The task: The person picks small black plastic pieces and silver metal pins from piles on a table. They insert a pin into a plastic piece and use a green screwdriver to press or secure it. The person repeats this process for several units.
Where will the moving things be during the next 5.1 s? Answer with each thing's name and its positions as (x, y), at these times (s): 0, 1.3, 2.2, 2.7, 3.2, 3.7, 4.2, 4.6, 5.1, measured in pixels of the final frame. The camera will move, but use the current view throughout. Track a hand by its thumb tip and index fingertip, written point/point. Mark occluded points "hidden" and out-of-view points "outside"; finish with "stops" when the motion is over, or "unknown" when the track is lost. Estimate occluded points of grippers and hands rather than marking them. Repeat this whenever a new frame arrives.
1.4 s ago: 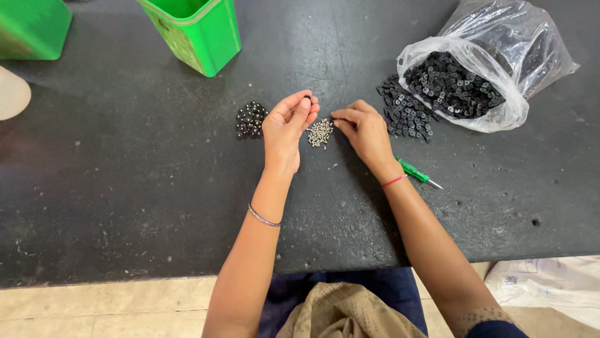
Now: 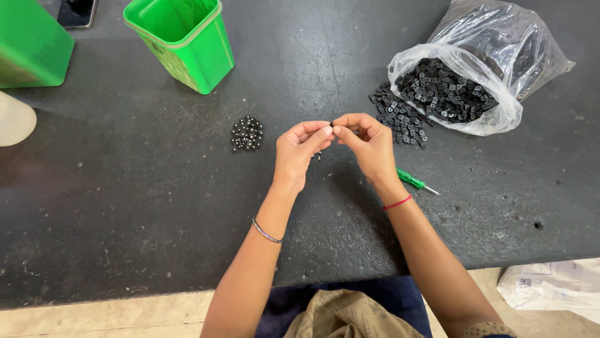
green screwdriver: (414, 181) (414, 181) (408, 177) (372, 126) (358, 136) (353, 140) stops
small black plastic piece: (331, 124) (339, 136) (341, 154) stops
silver metal pin: (334, 127) (343, 135) (348, 153) stops
left hand: (327, 130)/(328, 124) (341, 139)/(341, 128) (343, 158)/(344, 152) (339, 160)/(336, 149) (340, 159)/(338, 152) stops
right hand: (337, 128)/(338, 122) (351, 134)/(347, 130) (401, 180)/(406, 169) (364, 131)/(379, 99) (354, 141)/(365, 113) (364, 136)/(365, 116) (355, 135)/(361, 126) (357, 131)/(369, 128) (355, 134)/(360, 131)

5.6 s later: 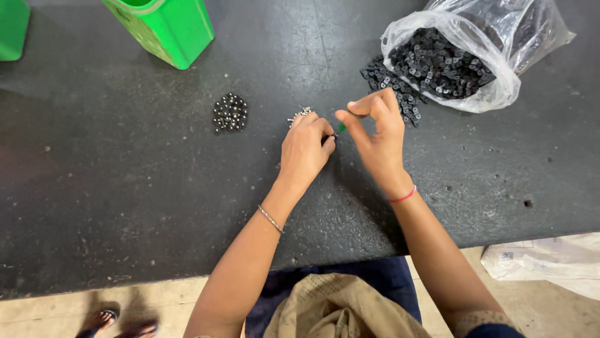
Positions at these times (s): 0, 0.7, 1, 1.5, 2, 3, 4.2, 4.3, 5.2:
green screwdriver: (343, 126) (362, 110) (361, 104) (366, 102) (365, 99) (367, 101) (345, 121) stops
left hand: (331, 141)/(326, 136) (352, 129)/(346, 123) (354, 128)/(349, 119) (357, 127)/(349, 117) (356, 128)/(349, 117) (359, 129)/(351, 109) (337, 135)/(333, 131) (334, 139)/(329, 135) (330, 140)/(325, 136)
right hand: (342, 114)/(354, 108) (364, 101)/(369, 97) (348, 74)/(350, 70) (337, 69)/(339, 65) (337, 68)/(338, 63) (338, 72)/(339, 66) (342, 115)/(353, 107) (343, 113)/(352, 105) (343, 115)/(349, 110)

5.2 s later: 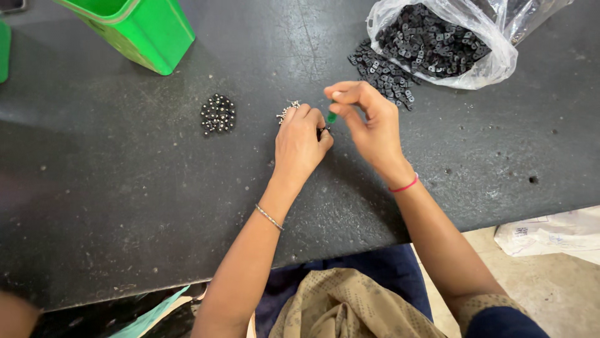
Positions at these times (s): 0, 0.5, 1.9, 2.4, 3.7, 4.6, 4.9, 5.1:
green screwdriver: (333, 115) (329, 119) (330, 114) (330, 117) (361, 105) (343, 113) (341, 114) (338, 114)
left hand: (323, 132)/(319, 127) (324, 132)/(319, 127) (324, 132)/(318, 128) (324, 134)/(318, 129) (319, 132)/(332, 126) (327, 135)/(323, 129) stops
right hand: (333, 105)/(338, 100) (326, 108)/(335, 101) (329, 108)/(336, 100) (329, 110)/(337, 104) (365, 90)/(384, 83) (343, 105)/(356, 96) (340, 105)/(353, 96) (340, 104)/(348, 100)

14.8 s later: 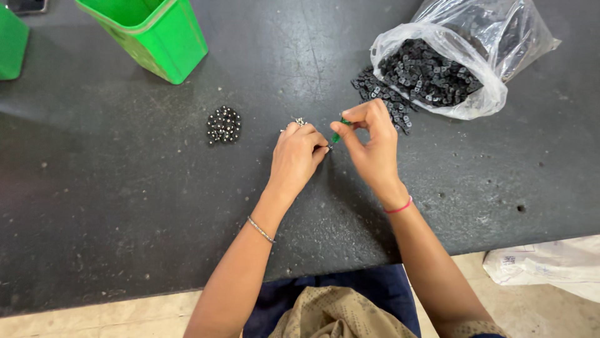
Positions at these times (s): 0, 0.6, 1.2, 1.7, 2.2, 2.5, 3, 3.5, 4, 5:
green screwdriver: (338, 134) (352, 131) (386, 146) (416, 159) stops
small black plastic piece: hidden hidden hidden hidden hidden (317, 116) (316, 118) (316, 120) (323, 124) (328, 127)
left hand: (327, 150)/(324, 145) (331, 148)/(326, 144) (233, 106)/(230, 107) (209, 109)/(201, 119) (279, 109)/(272, 112) (311, 114)/(316, 114) (294, 115)/(296, 104) (311, 123)/(312, 117) (318, 128)/(317, 122) (322, 131)/(324, 128)
right hand: (336, 122)/(349, 116) (353, 120)/(368, 113) (383, 159)/(378, 150) (391, 126)/(393, 120) (369, 124)/(374, 118) (321, 121)/(321, 115) (317, 123)/(313, 115) (336, 125)/(338, 120) (336, 128)/(334, 122) (336, 133)/(334, 123)

